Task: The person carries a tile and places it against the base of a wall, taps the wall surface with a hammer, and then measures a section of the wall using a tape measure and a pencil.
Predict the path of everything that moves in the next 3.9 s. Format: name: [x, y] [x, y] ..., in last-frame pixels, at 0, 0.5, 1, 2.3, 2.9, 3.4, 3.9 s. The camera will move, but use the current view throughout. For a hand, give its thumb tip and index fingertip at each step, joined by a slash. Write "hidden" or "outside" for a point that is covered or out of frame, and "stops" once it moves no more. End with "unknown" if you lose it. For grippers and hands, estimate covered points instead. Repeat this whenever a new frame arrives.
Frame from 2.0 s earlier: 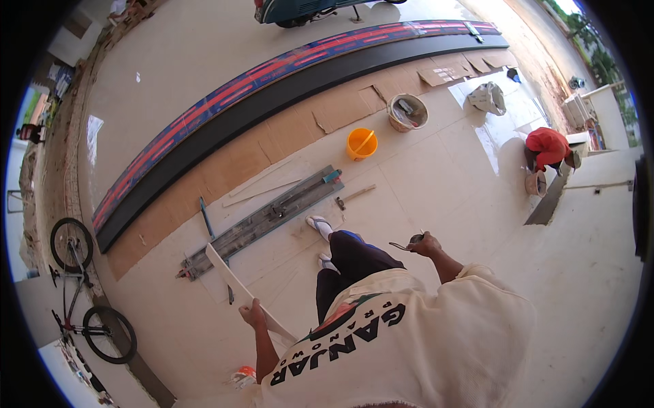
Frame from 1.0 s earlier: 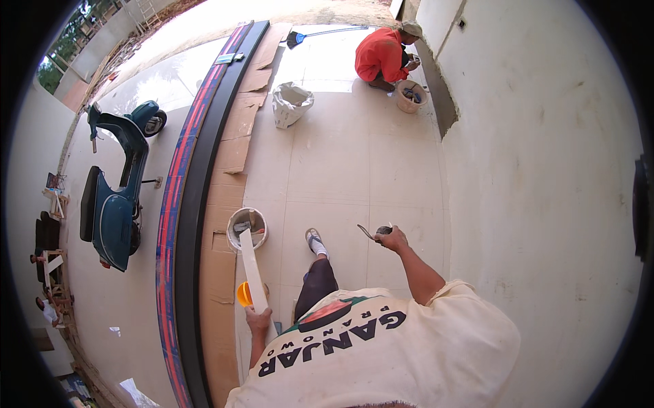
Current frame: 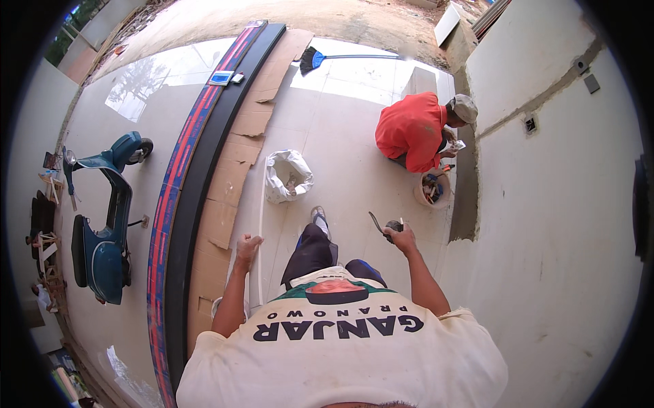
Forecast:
long white tile strip: [260, 237] [275, 105] [307, 41] outside outside outside outside
black and orange tape measure: [393, 228] [372, 112] [358, 37] outside outside outside outside
black pencil: hidden hidden [361, 34] outside hidden hidden hidden
left hand: [262, 237]/[256, 236] [285, 100]/[277, 106] [308, 36]/[314, 43] outside outside outside outside
right hand: [386, 230]/[400, 226] [367, 111]/[371, 114] [353, 37]/[356, 39] outside outside outside outside

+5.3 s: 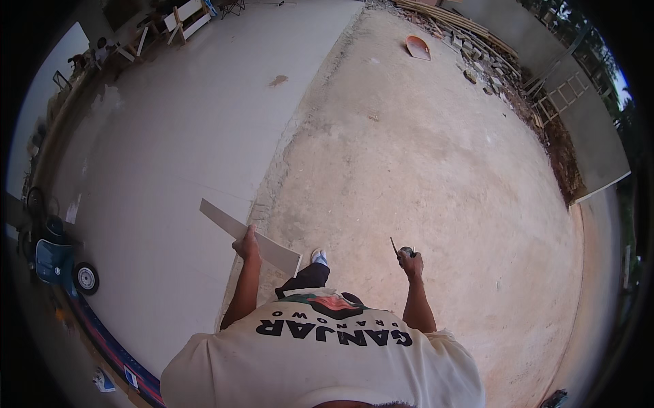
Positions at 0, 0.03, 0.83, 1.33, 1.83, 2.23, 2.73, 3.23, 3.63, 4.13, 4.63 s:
long white tile strip: [249, 239] [248, 231] [299, 67] [305, 27] [323, 1] outside outside outside outside outside outside
black and orange tape measure: [406, 254] [400, 255] [408, 103] [388, 73] [390, 37] [369, 9] outside outside outside outside [351, 1]
left hand: [251, 226]/[243, 235] [252, 217]/[244, 228] [303, 58]/[296, 68] [307, 21]/[302, 29] outside/[321, 2] outside outside outside outside outside outside
right hand: [398, 255]/[408, 258] [394, 253]/[405, 257] [403, 93]/[412, 100] [384, 63]/[386, 68] [386, 30]/[386, 32] [365, 2]/[371, 6] [367, 2]/[368, 4] outside outside outside outside

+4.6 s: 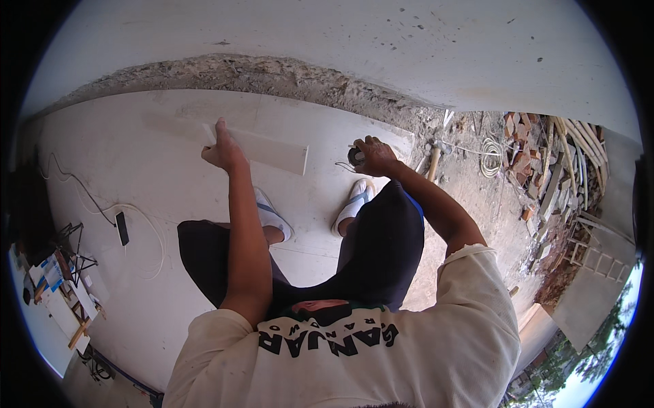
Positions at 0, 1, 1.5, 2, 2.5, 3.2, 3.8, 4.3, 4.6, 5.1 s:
long white tile strip: [227, 142] [291, 121] [329, 112] [345, 101] stops
black and orange tape measure: [358, 156] [334, 158] stops
black pencil: hidden [381, 136] [422, 140] [424, 128] [424, 126] [420, 123] [420, 125] [420, 127] [421, 136] [419, 134]
left hand: [221, 118]/[216, 132] [200, 128]/[208, 119] [229, 94]/[231, 92] [260, 81]/[262, 76] [264, 88]/[266, 83] [258, 91]/[260, 82] [257, 92]/[259, 81] [253, 91]/[255, 79] [256, 92]/[258, 81] [251, 92]/[251, 81]
right hand: [358, 169]/[357, 145] [369, 135]/[369, 132] [415, 134]/[413, 134] [418, 127]/[416, 130] [418, 126]/[418, 131] [413, 123]/[413, 127] [413, 126]/[413, 127] [413, 125]/[413, 127] [415, 128]/[415, 131] [414, 126]/[413, 126]

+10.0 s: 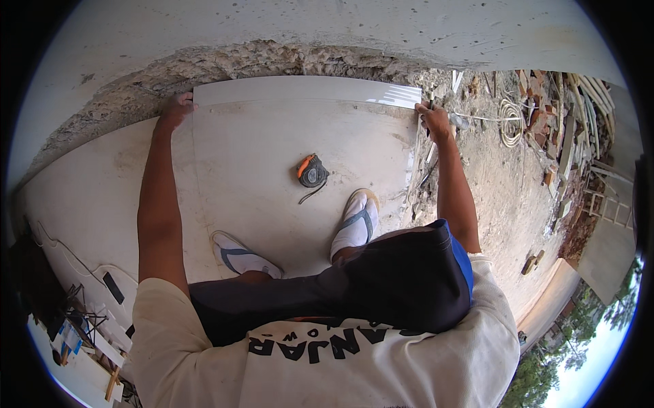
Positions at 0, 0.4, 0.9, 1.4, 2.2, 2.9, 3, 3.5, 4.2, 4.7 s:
left hand: [195, 105]/[197, 97] [194, 103]/[196, 96] [198, 104]/[199, 99] [202, 90]/[197, 94] [199, 98]/[200, 98] stops

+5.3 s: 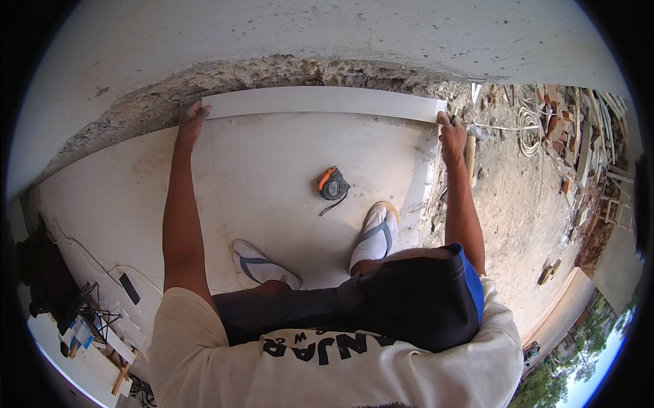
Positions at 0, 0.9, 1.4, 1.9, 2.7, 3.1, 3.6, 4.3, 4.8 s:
long white tile strip: [327, 99] [302, 163] [308, 174] stops
black pencil: hidden [408, 179] [419, 191] stops
wooden-handled hammer: [471, 153] [471, 153] [480, 168] [420, 165] [261, 120] [259, 124] [258, 129] [267, 108] [262, 108]
left hand: [211, 106]/[214, 103] [201, 163]/[190, 171] [251, 135]/[244, 127] [293, 182]/[291, 167] [251, 232]/[248, 226] [245, 233]/[243, 228] [243, 233]/[241, 229] [236, 229]/[235, 226] [234, 228]/[234, 225]
right hand: [442, 115]/[439, 121] [408, 178]/[416, 173] [466, 170]/[468, 176] [423, 175]/[434, 166] [298, 114]/[312, 95] [300, 121]/[313, 103] [300, 125]/[314, 109] [298, 109]/[312, 91] [297, 113]/[311, 94]

